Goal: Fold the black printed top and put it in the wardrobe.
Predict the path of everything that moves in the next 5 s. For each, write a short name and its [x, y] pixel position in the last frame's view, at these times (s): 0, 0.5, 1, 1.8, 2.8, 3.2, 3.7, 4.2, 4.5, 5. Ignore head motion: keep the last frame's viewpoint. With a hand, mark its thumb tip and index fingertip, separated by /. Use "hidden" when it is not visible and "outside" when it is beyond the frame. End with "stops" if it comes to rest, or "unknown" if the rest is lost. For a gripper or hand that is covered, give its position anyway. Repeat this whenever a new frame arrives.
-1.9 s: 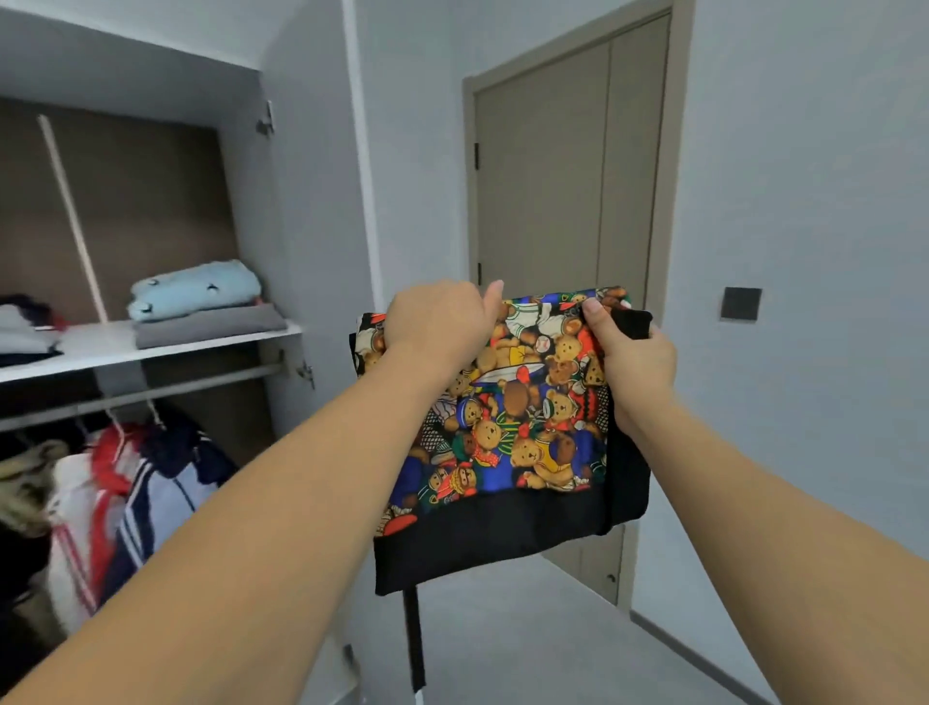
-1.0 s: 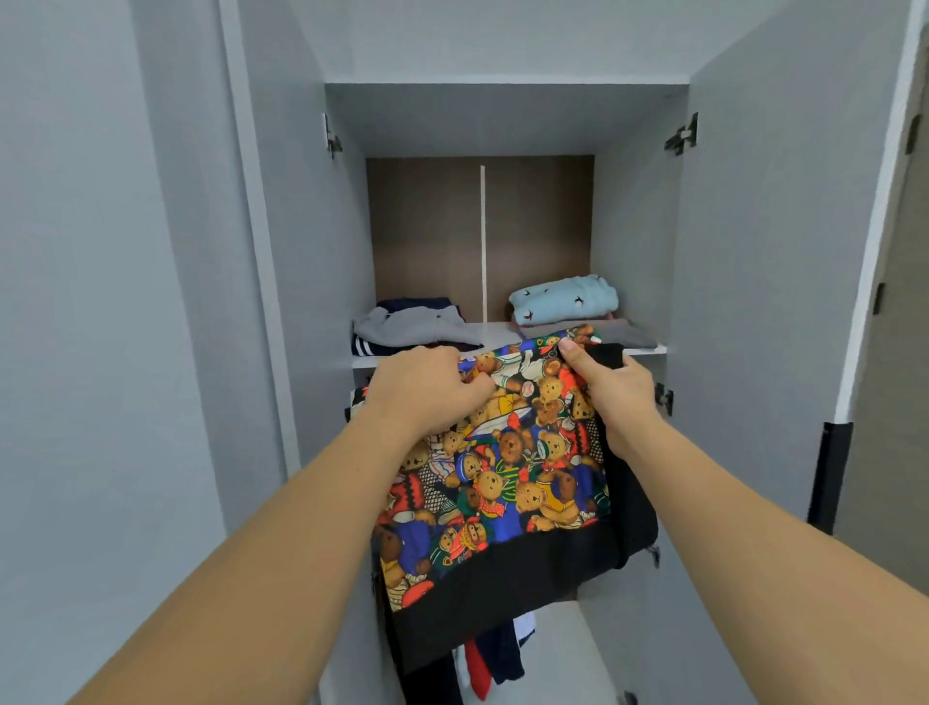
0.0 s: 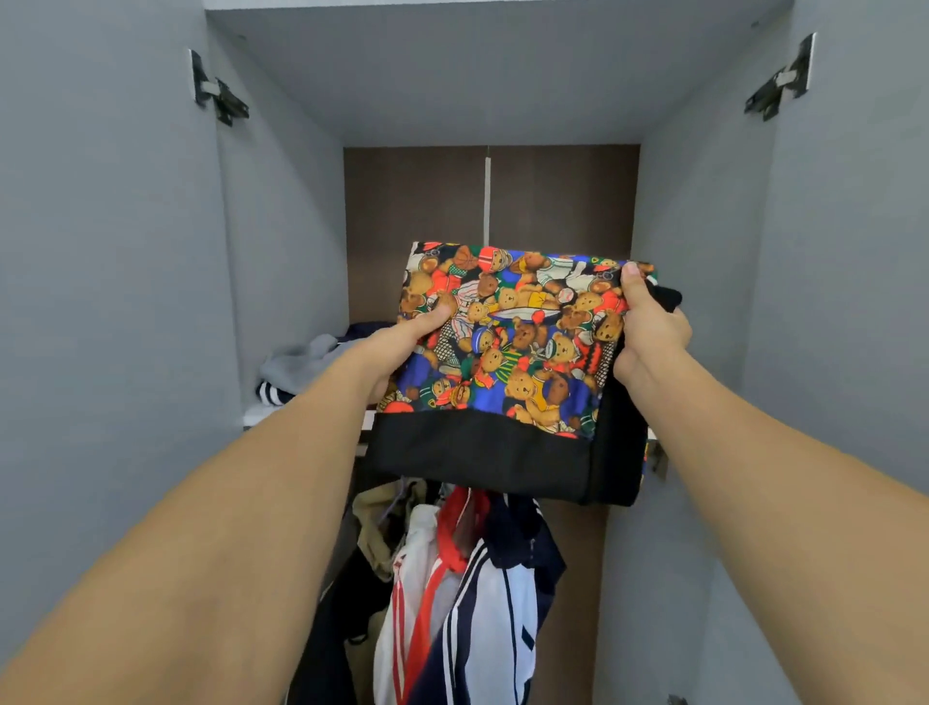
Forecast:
black teddy-bear print top: [515, 371] [596, 285] [587, 395] [597, 406] [609, 379] [605, 372] [611, 373] [621, 370] stops
left hand: [456, 310]/[450, 337] [532, 254]/[534, 267] [526, 370]/[519, 387] [586, 363]/[574, 365] [612, 379]/[593, 369] [598, 383]/[577, 376] [584, 385]/[559, 376] [601, 389]/[588, 345] [670, 390]/[665, 322] unknown
right hand: [617, 262]/[628, 294] [665, 165]/[701, 192] [646, 352]/[661, 346] [622, 351]/[624, 363] [670, 372]/[662, 376] [666, 368]/[658, 373] [672, 391]/[676, 369] [695, 397]/[703, 360] [822, 420]/[840, 351] unknown

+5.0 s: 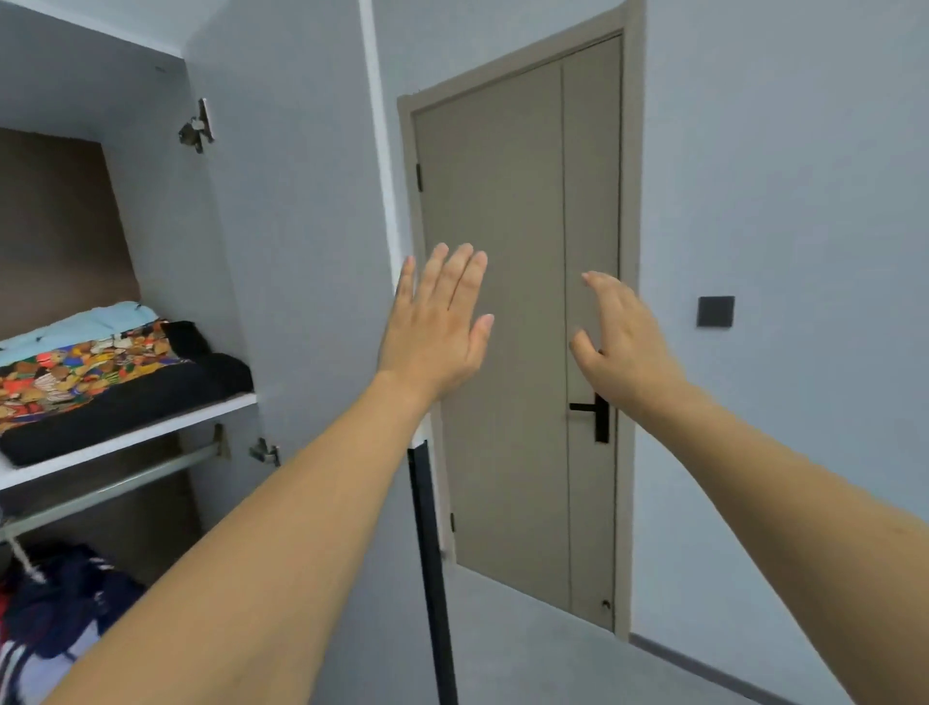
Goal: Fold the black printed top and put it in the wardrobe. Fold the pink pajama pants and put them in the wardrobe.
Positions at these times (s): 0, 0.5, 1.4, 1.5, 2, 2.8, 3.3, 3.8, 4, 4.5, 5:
left hand: [484, 314]/[473, 254] [813, 369]/[802, 319] outside outside outside outside outside outside outside outside outside
right hand: [583, 329]/[590, 278] [922, 404]/outside outside outside unknown

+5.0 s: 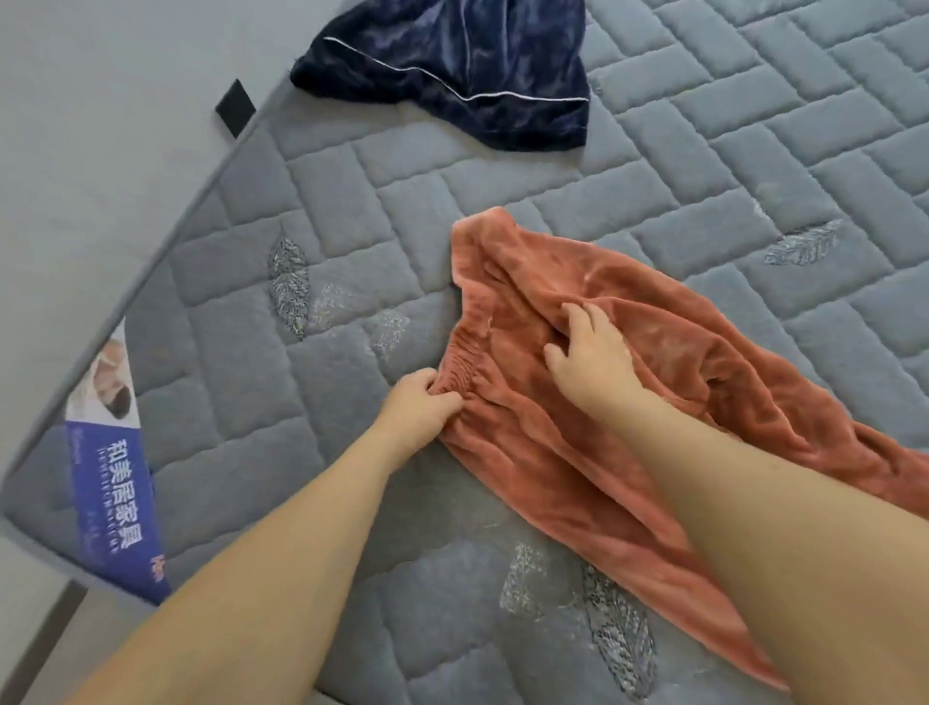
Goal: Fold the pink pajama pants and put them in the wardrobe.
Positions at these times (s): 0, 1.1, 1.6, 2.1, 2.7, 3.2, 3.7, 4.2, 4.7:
pink pajama pants: [675, 385] [519, 391] [592, 421] [777, 509] [795, 502] [762, 471] [774, 459] [737, 459] [818, 460]
left hand: [465, 401]/[451, 406] [362, 246]/[333, 212] [602, 547]/[593, 491] [789, 576]/[776, 565] [775, 620]/[772, 596] [858, 525]/[844, 485] [913, 412]/outside [868, 463]/[852, 414] [909, 490]/[898, 437]
right hand: [548, 343]/[567, 306] [499, 187]/[500, 140] [730, 608]/[732, 549] outside outside outside outside outside outside

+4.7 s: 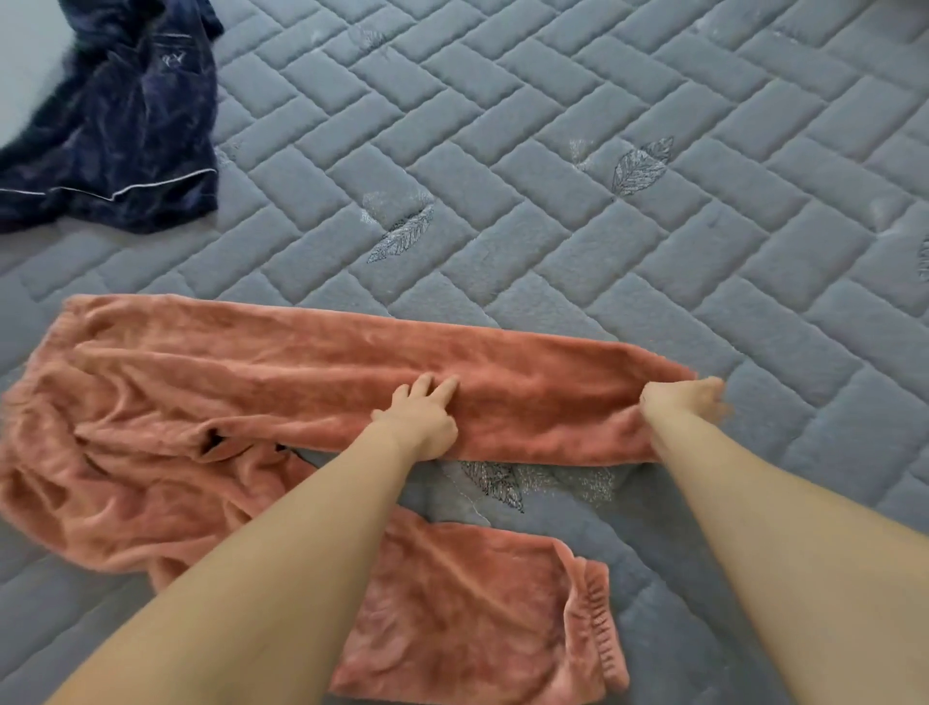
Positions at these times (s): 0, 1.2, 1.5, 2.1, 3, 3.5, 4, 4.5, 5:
pink pajama pants: [254, 436] [200, 443] [147, 455] [241, 455] [185, 437] [156, 438] [166, 430] [225, 389] [220, 388]
left hand: [442, 421]/[454, 376] outside/[4, 478] outside [80, 369]/[65, 373] [99, 395]/[72, 362] outside outside [84, 301]/[68, 296] [107, 303]/[100, 313]
right hand: [664, 398]/[710, 389] [81, 540]/[91, 523] outside [225, 353]/[250, 318] [185, 331]/[202, 296] [39, 506]/[67, 481] [83, 530]/[88, 535] [184, 335]/[222, 331] [205, 340]/[232, 338]

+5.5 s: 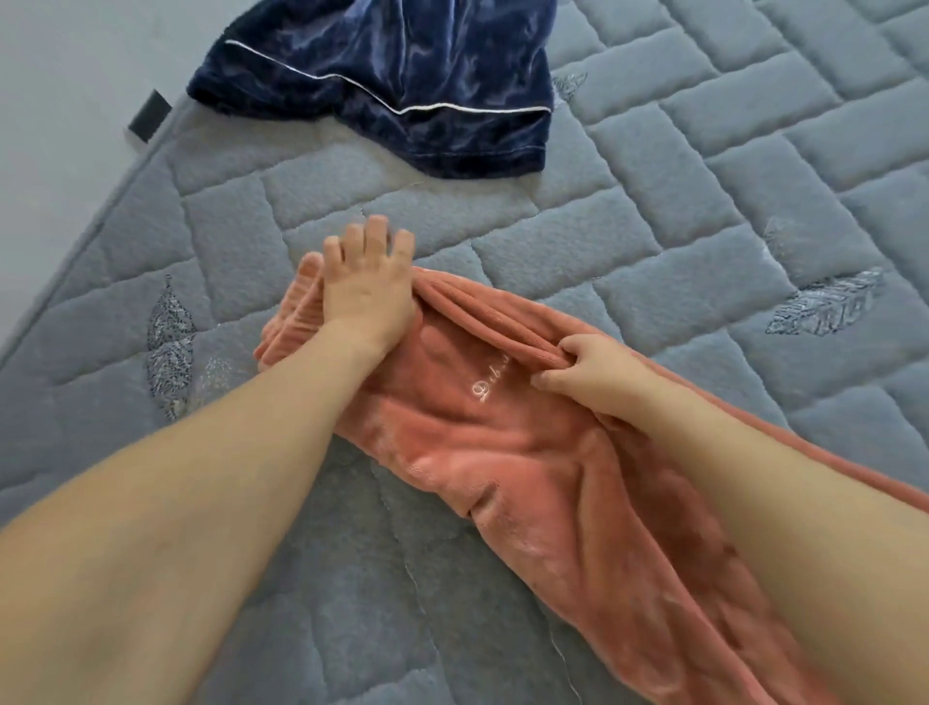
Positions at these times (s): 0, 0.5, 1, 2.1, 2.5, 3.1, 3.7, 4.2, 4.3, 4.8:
pink pajama pants: [581, 480] [614, 496] [596, 489] [653, 513] [652, 513] [693, 534] [785, 530] [804, 527] [822, 531] [778, 559]
left hand: [387, 274]/[393, 253] [501, 347]/[497, 310] [478, 322]/[484, 323] [588, 340]/[584, 355] [605, 337]/[612, 327] [803, 499]/[805, 484] [815, 461]/[783, 437] [909, 502]/[879, 497] outside/[928, 492] [921, 584]/[859, 498]
right hand: [530, 378]/[556, 381] [582, 389]/[611, 394] [606, 399]/[606, 387] [629, 395]/[648, 401] [717, 507]/[701, 487] outside outside outside outside outside

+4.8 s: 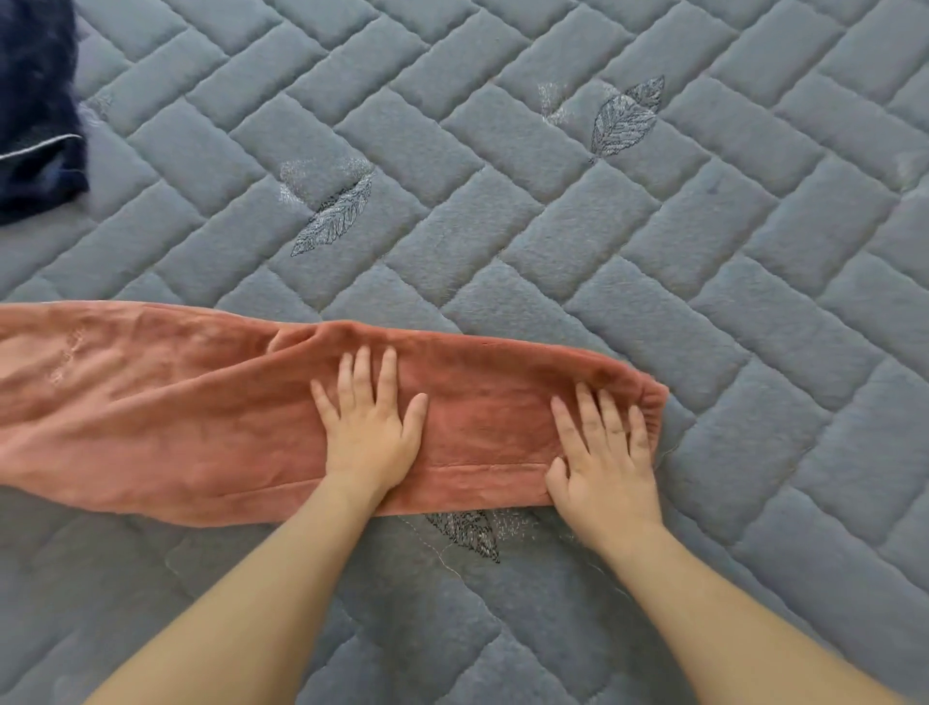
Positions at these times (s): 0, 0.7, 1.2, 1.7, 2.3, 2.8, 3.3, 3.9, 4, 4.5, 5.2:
pink pajama pants: [276, 422] [264, 412] [158, 419] [147, 435] [180, 427] [401, 422] [419, 409] [461, 403] [512, 407] [538, 422] [545, 424]
left hand: [422, 395]/[388, 351] [33, 422]/outside outside outside [274, 387]/[236, 303] [597, 509]/[630, 437] [250, 390]/[225, 383] [419, 320]/[393, 315] [532, 335]/[503, 318] [576, 372]/[556, 296] [530, 308]/[493, 333]
right hand: [561, 465]/[563, 413] [150, 434]/[175, 370] [116, 317]/[131, 309] [71, 342]/[90, 297] [525, 392]/[508, 387] [683, 385]/[659, 399] [376, 401]/[400, 339] [602, 371]/[632, 338] [631, 338]/[645, 350] [601, 377]/[610, 390] [604, 445]/[635, 407]

